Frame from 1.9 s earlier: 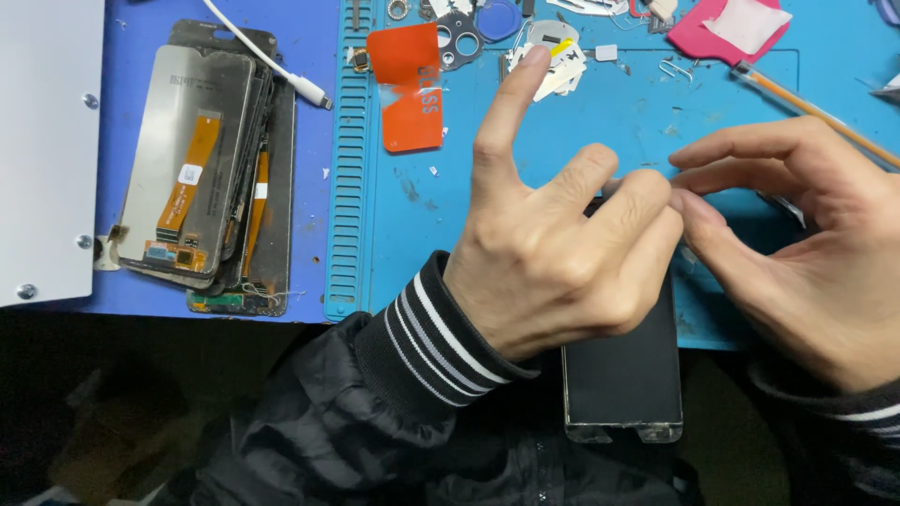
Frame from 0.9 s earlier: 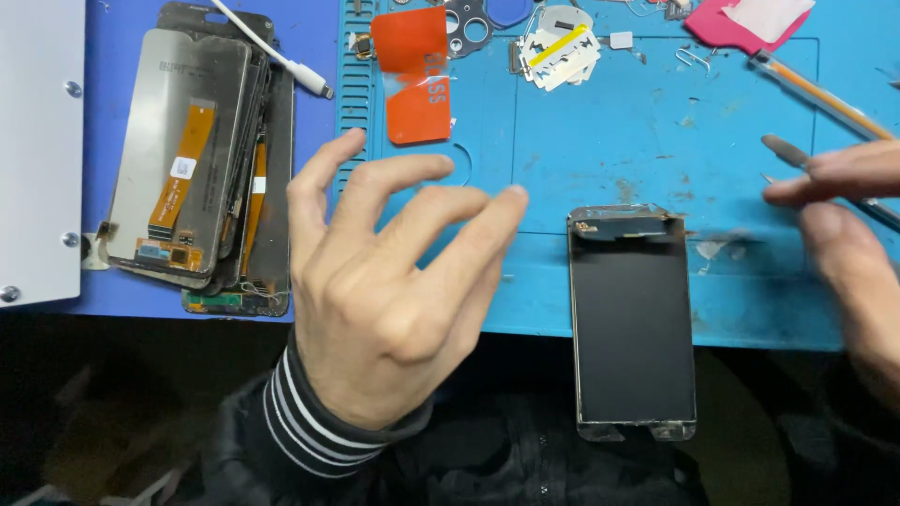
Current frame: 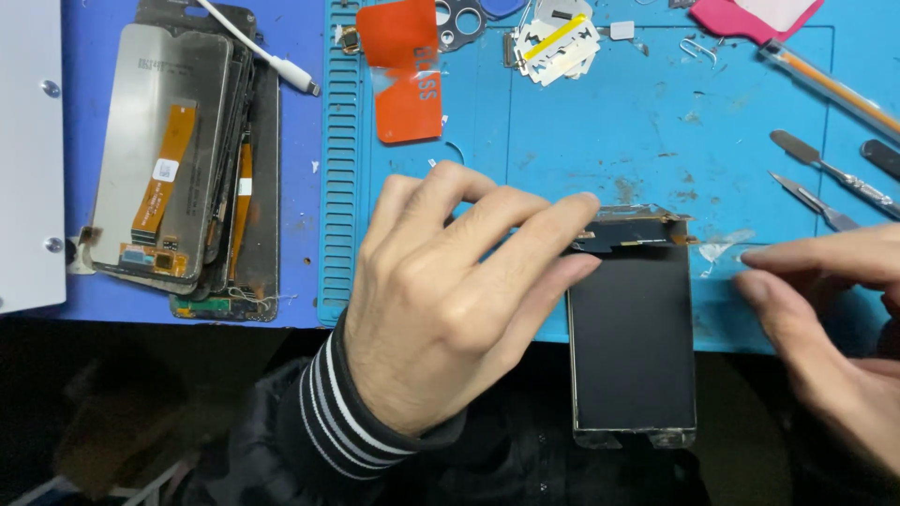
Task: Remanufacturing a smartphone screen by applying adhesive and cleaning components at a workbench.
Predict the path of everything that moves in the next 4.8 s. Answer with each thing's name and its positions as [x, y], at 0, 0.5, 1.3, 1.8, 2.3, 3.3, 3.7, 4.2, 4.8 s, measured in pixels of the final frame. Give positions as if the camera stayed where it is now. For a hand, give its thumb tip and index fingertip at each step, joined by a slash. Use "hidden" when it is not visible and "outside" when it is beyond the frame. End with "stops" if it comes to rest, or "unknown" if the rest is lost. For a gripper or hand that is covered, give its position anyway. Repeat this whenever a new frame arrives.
black phone screen with orange flex connectors: [633, 329] [637, 326] [759, 153] [705, 103] [699, 115] [711, 102] [724, 97] [750, 112] [745, 112]
left hand: [589, 245]/[583, 208] [588, 251]/[589, 197] [651, 265]/[655, 199] [633, 210]/[629, 155] [621, 225]/[607, 158] [639, 180]/[629, 124] [671, 188]/[648, 58] [776, 26]/[634, 101] [738, 35]/[660, 113]
right hand: [750, 280]/[755, 251] [699, 238]/[694, 215] unknown

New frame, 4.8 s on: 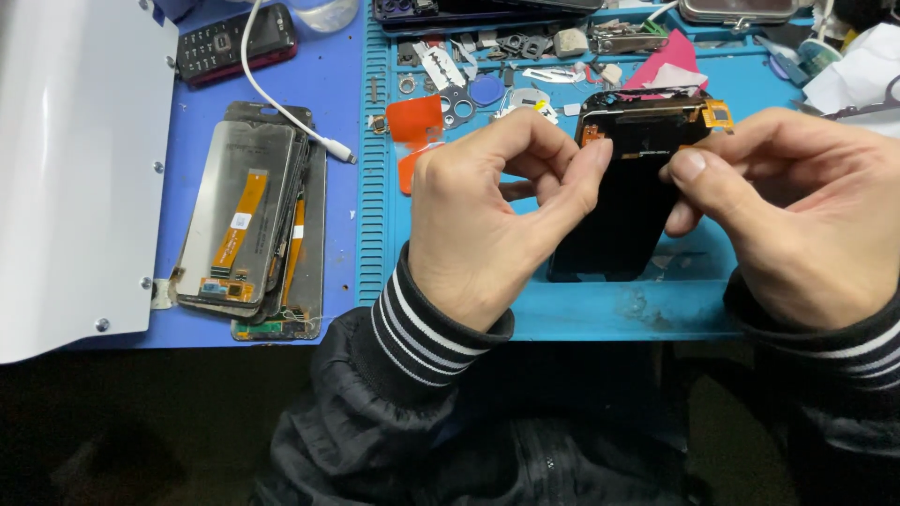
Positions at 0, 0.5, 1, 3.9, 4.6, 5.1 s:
black phone screen with orange flex connectors: [629, 190] [627, 186] [629, 184] [629, 162] [622, 166] [629, 173]
left hand: [603, 148]/[571, 191] [604, 144]/[571, 188] [697, 59]/[684, 68] [537, 17]/[526, 7] unknown
right hand: [672, 149]/[694, 172] [669, 147]/[695, 173] [680, 145]/[699, 169] [666, 122]/[746, 15] [636, 103]/[756, 21] [627, 115]/[754, 46]

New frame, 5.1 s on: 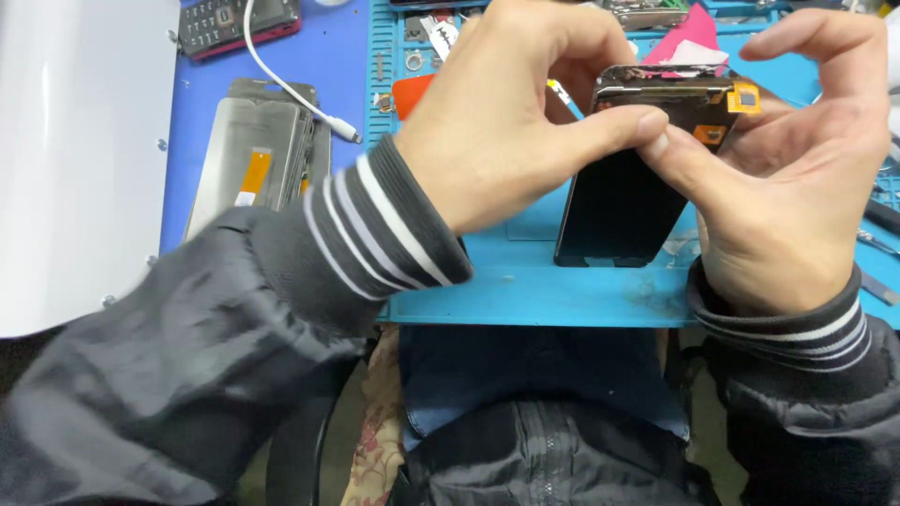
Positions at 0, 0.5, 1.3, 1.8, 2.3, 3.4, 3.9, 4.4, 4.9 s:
black phone screen with orange flex connectors: [633, 176] [629, 179] [631, 176] [654, 275] [629, 256] stops
roll of masking tape: hidden hidden hidden hidden hidden outside [793, 498] [703, 462] [696, 473]
left hand: [659, 122]/[621, 108] [621, 122]/[637, 77] [594, 110]/outside [498, 245]/[451, 172] [501, 253]/[506, 227] unknown
right hand: [633, 118]/[762, 53] [662, 124]/[748, 78] [677, 129]/[737, 55] [651, 241]/[637, 222] outside outside outside/[755, 484] [625, 468]/[658, 435] [630, 483]/[655, 446]

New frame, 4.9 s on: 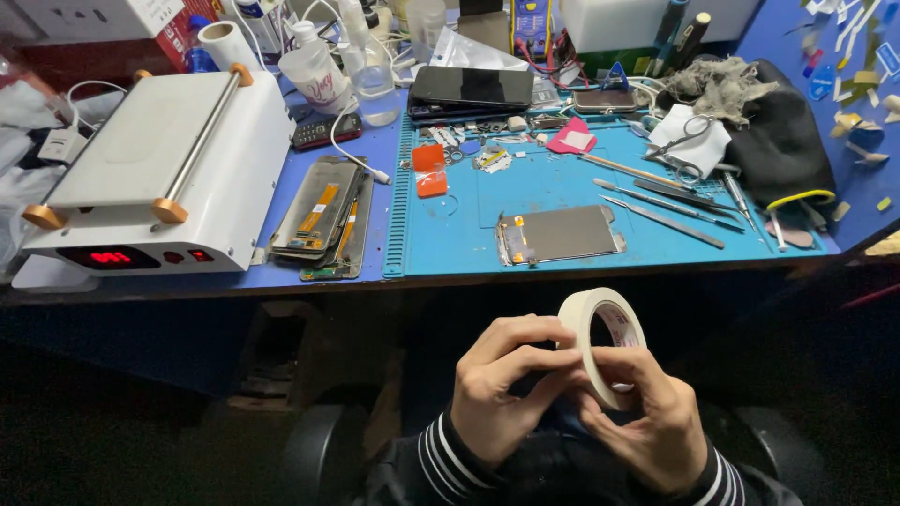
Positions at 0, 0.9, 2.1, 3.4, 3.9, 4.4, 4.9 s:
roll of masking tape: [603, 346] [575, 364] [593, 358] hidden hidden hidden hidden
small piece of masking tape: hidden hidden hidden hidden hidden [520, 215] [533, 230]
left hand: [577, 363]/[577, 355] [526, 341]/[525, 336] [559, 364]/[560, 358] [581, 331]/[596, 336] [572, 286]/[586, 251] [455, 200]/[518, 212] [460, 232]/[501, 206]
right hand: [577, 397]/[587, 357] [568, 373]/[578, 333] [585, 375]/[585, 374] unknown

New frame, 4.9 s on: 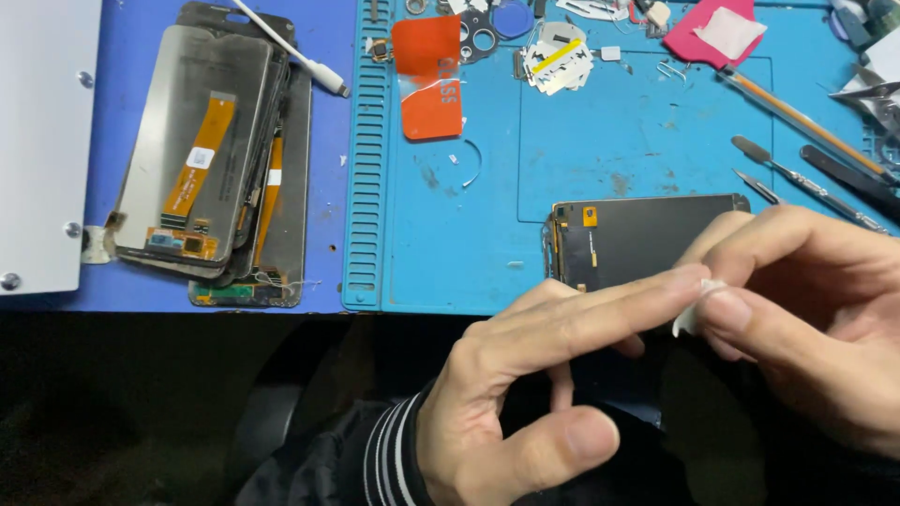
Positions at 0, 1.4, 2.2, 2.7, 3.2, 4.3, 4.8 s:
small piece of masking tape: [695, 306] [668, 268] [653, 262] [657, 285] stops
orange ballpoint pen: [809, 124] [809, 124] [809, 124] [809, 124] [809, 124] [887, 266] [758, 232]
left hand: [606, 421]/[672, 288] [707, 348]/[666, 254] [720, 356]/[666, 273] [695, 405]/[709, 260] [733, 405]/[708, 303] [668, 348]/[659, 285] [622, 307]/[622, 296]
right hand: [711, 298]/[711, 307] [672, 250]/[699, 262] [628, 432]/[765, 237] outside outside [830, 239]/[823, 261] [688, 258]/[738, 250]

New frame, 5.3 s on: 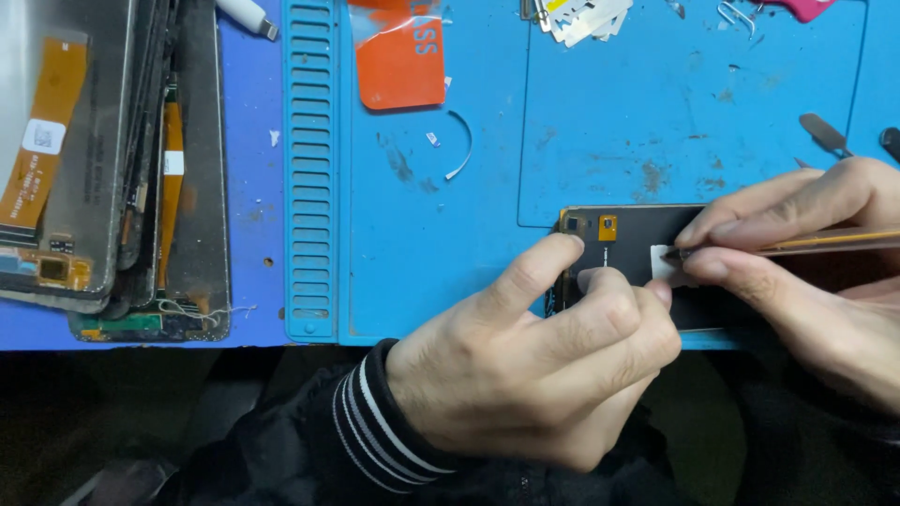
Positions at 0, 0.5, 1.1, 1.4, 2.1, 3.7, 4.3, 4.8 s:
black phone screen with orange flex connectors: [668, 270] [668, 270] [668, 270] [668, 270] [668, 270] [668, 270] [668, 270] [689, 257]
left hand: [664, 337]/[654, 302] [666, 335]/[655, 298] [670, 332]/[657, 301] [667, 338]/[657, 299] [664, 346]/[662, 298] [684, 344]/[663, 316] [720, 407]/[741, 328] [653, 410]/[625, 316]
right hand: [695, 255]/[744, 242] [688, 260]/[727, 248] [689, 250]/[739, 246] [690, 255]/[731, 256] [699, 260]/[743, 258] unknown

